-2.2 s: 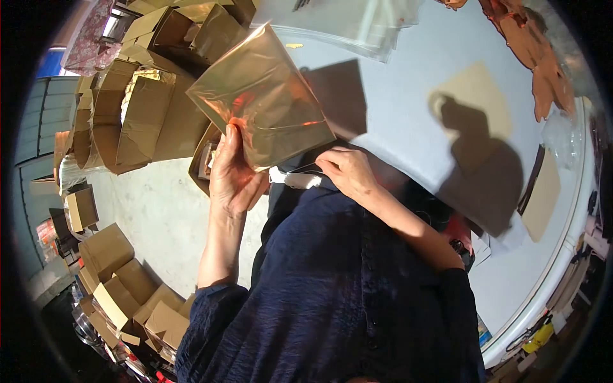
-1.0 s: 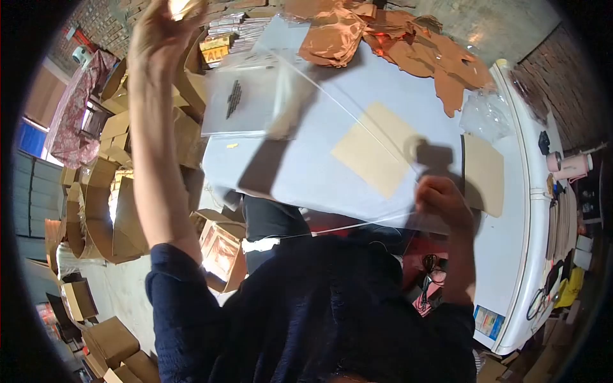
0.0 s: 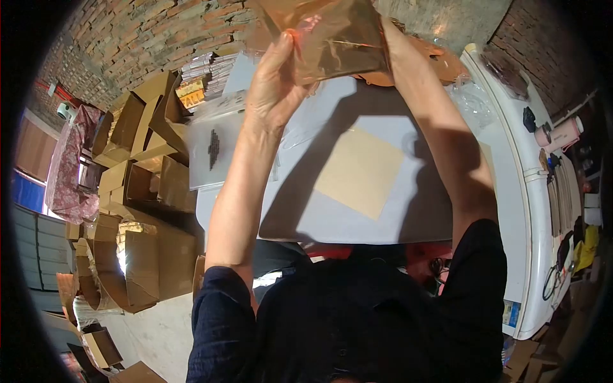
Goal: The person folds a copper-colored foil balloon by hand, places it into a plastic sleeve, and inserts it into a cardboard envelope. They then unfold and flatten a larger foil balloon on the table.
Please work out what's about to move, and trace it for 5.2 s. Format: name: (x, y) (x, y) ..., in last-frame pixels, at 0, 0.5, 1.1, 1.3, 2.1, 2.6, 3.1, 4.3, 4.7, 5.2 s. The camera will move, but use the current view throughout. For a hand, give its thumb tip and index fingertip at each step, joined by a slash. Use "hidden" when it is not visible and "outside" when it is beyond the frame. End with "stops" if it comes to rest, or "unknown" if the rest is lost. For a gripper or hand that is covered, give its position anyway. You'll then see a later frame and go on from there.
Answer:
folded copper foil balloon: (326, 34) (312, 34) (334, 76) (309, 86) (219, 170) (220, 183) (233, 189) (339, 209) (352, 202) (356, 186)
beige cardboard sheet: (359, 172) (359, 172) (359, 172) (359, 172) (359, 172) (359, 172) (359, 172) (361, 191) (355, 192) (355, 192)
white ribbon: (335, 140) (335, 139) (336, 149) (364, 147) (369, 149) (361, 162) (359, 166) hidden hidden hidden
left hand: (282, 38)/(291, 32) (279, 36)/(287, 32) (303, 87)/(313, 79) (281, 103)/(288, 96) (198, 189)/(203, 175) (200, 200)/(207, 188) (211, 203)/(219, 191) (328, 194)/(335, 190) (352, 183)/(358, 182) (346, 161)/(345, 163)
right hand: (342, 3)/(329, 3) (333, 107)/(325, 117) (348, 100)/(332, 104) (358, 102)/(348, 114) (370, 114)/(367, 105) (366, 154)/(366, 151) (363, 167)/(364, 158) (373, 166)/(369, 156) (375, 171)/(374, 177) (375, 159)/(378, 168)

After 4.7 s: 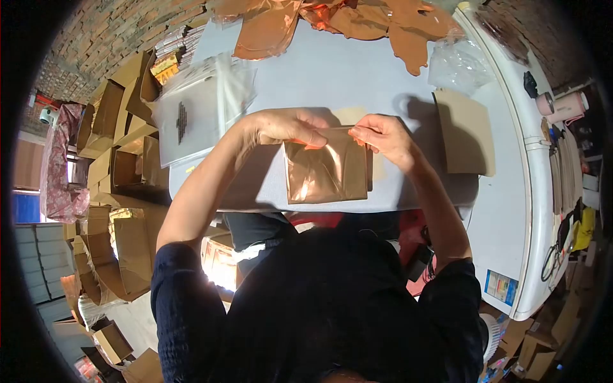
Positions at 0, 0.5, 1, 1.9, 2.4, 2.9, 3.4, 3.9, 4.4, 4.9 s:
folded copper foil balloon: (327, 165) (332, 147) (332, 149) (336, 150) (330, 152) (330, 152) (332, 153) (336, 179) (340, 197) (354, 197)
beige cardboard sheet: (340, 153) (340, 153) (340, 153) (340, 153) (340, 153) (340, 153) (340, 153) (336, 181) (340, 199) (356, 196)
left hand: (326, 143)/(334, 142) (318, 119)/(319, 122) (295, 134)/(292, 116) (348, 170)/(340, 136) (344, 166)/(336, 133) (315, 138)/(316, 112) (325, 146)/(328, 121) (326, 173)/(331, 147) (329, 196)/(331, 165) (214, 118)/(196, 111)
right hand: (352, 129)/(352, 136) (353, 116)/(358, 126) (348, 115)/(358, 123) (349, 121)/(356, 120) (340, 148)/(341, 116) (337, 146)/(341, 114) (344, 141)/(346, 112) (362, 230)/(358, 227) (342, 225)/(341, 209) (354, 223)/(353, 213)

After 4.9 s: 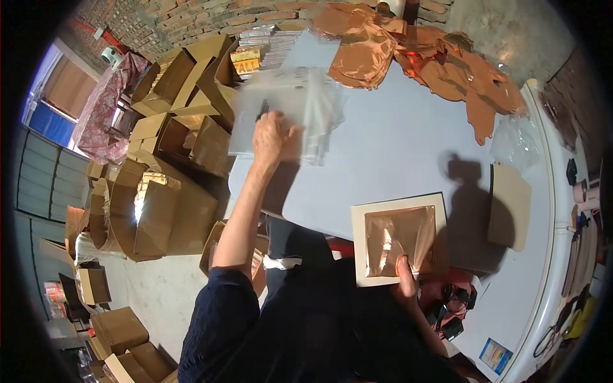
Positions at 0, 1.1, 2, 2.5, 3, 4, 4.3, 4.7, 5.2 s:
folded copper foil balloon: (400, 241) (429, 216) (449, 225) (409, 252) (414, 249) (408, 239) (400, 229) (395, 222) (396, 220)
beige cardboard sheet: (399, 240) (422, 217) (442, 225) (408, 251) (413, 248) (408, 237) (401, 228) (397, 221) (397, 220)
clear plastic sleeve with printed warning: (278, 117) (382, 151) (389, 178) (392, 180) (387, 183) (385, 188) (389, 180) (396, 176) (401, 187)
left hand: (297, 128)/(282, 114) (378, 168)/(375, 165) (396, 212)/(397, 200) (398, 212)/(394, 206) (396, 211)/(397, 202) (401, 223)/(400, 216) (392, 214)/(393, 207) (388, 210)/(391, 199) (362, 209)/(366, 202)
right hand: (394, 264)/(393, 255) (423, 243)/(420, 233) (441, 245)/(443, 231) (408, 283)/(407, 267) (422, 263)/(409, 262) (408, 255)/(393, 255) (402, 243)/(385, 239) (397, 237)/(379, 231) (398, 236)/(374, 231)

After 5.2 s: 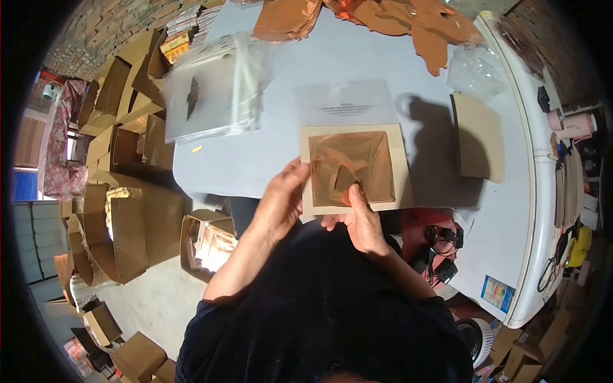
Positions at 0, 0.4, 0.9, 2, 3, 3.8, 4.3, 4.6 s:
folded copper foil balloon: (351, 169) (325, 192) (318, 232) (328, 156) (328, 153) (321, 190) (321, 213) (318, 222)
beige cardboard sheet: (353, 169) (328, 192) (319, 233) (331, 157) (329, 156) (323, 192) (321, 215) (319, 221)
clear plastic sleeve with printed warning: (348, 131) (330, 149) (320, 192) (329, 133) (328, 135) (322, 168) (322, 190) (320, 202)
thin clear straw: hidden hidden hidden hidden (390, 177) (370, 202) (363, 218) (363, 226)
left hand: (307, 165)/(313, 156) (286, 202)/(288, 183) (280, 242)/(285, 224) (295, 187)/(289, 167) (292, 186)/(291, 171) (287, 222)/(287, 204) (274, 231)/(277, 207) (275, 243)/(279, 231)
right hand: (356, 185)/(329, 185) (368, 231)/(356, 223) (364, 233)/(365, 245) (468, 70)/(466, 69) (392, 185)/(394, 187) (369, 225)/(379, 193) (367, 232)/(360, 228) (366, 240)/(361, 245)

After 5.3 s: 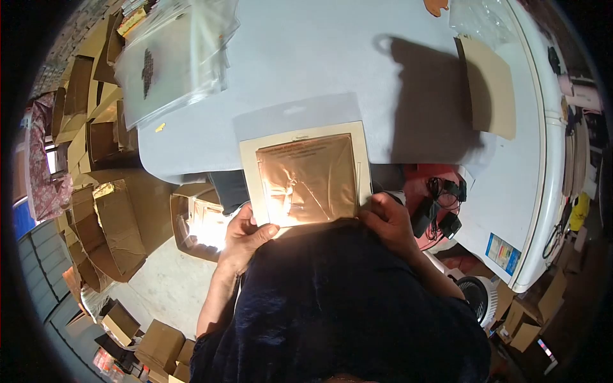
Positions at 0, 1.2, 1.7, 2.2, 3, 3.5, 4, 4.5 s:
folded copper foil balloon: (307, 181) (309, 175) (303, 164) (298, 154) (303, 163) stops
beige cardboard sheet: (306, 177) (308, 169) (303, 159) (302, 151) (307, 160) stops
clear plastic sleeve with printed warning: (304, 161) (306, 160) (302, 154) (300, 147) (307, 155) stops
left hand: (276, 230)/(270, 201) (270, 221)/(275, 209) (261, 207)/(272, 206) (268, 207)/(278, 213) (273, 217)/(276, 197) (274, 213)/(276, 199) (277, 213)/(278, 200) (282, 216)/(281, 205)
right hand: (361, 212)/(362, 206) (359, 210)/(360, 212) (352, 210)/(369, 181) (347, 191)/(375, 168) (358, 205)/(354, 193) (354, 207)/(355, 197) (351, 205)/(359, 192) (352, 206)/(362, 193)

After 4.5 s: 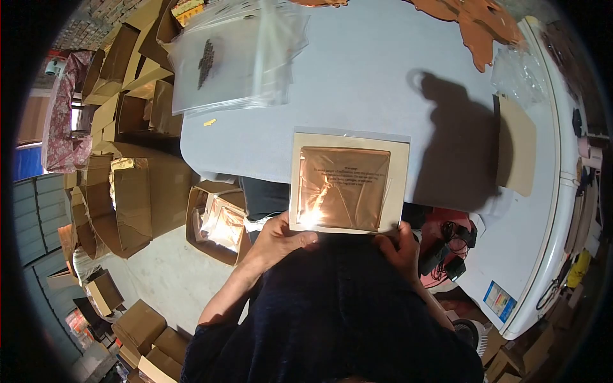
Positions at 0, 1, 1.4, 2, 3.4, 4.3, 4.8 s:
folded copper foil balloon: (343, 189) (332, 177) (343, 199) (341, 201) (347, 174) stops
beige cardboard sheet: (348, 184) (338, 173) (348, 194) (346, 200) (353, 174) (351, 166) (349, 170)
clear plastic sleeve with printed warning: (348, 181) (338, 172) (348, 193) (347, 197) (354, 170) (351, 165) (349, 169)
left hand: (314, 235)/(314, 224) (304, 211)/(315, 208) (304, 230)/(308, 229) (302, 229)/(308, 228) (314, 207)/(328, 214) (302, 213)/(302, 202) (303, 218)/(300, 203)
right hand: (378, 237)/(388, 226) (374, 233)/(375, 229) (415, 161)/(414, 154) (398, 169)/(394, 174) (361, 118)/(357, 107) (389, 221)/(396, 204) (389, 222)/(402, 204)

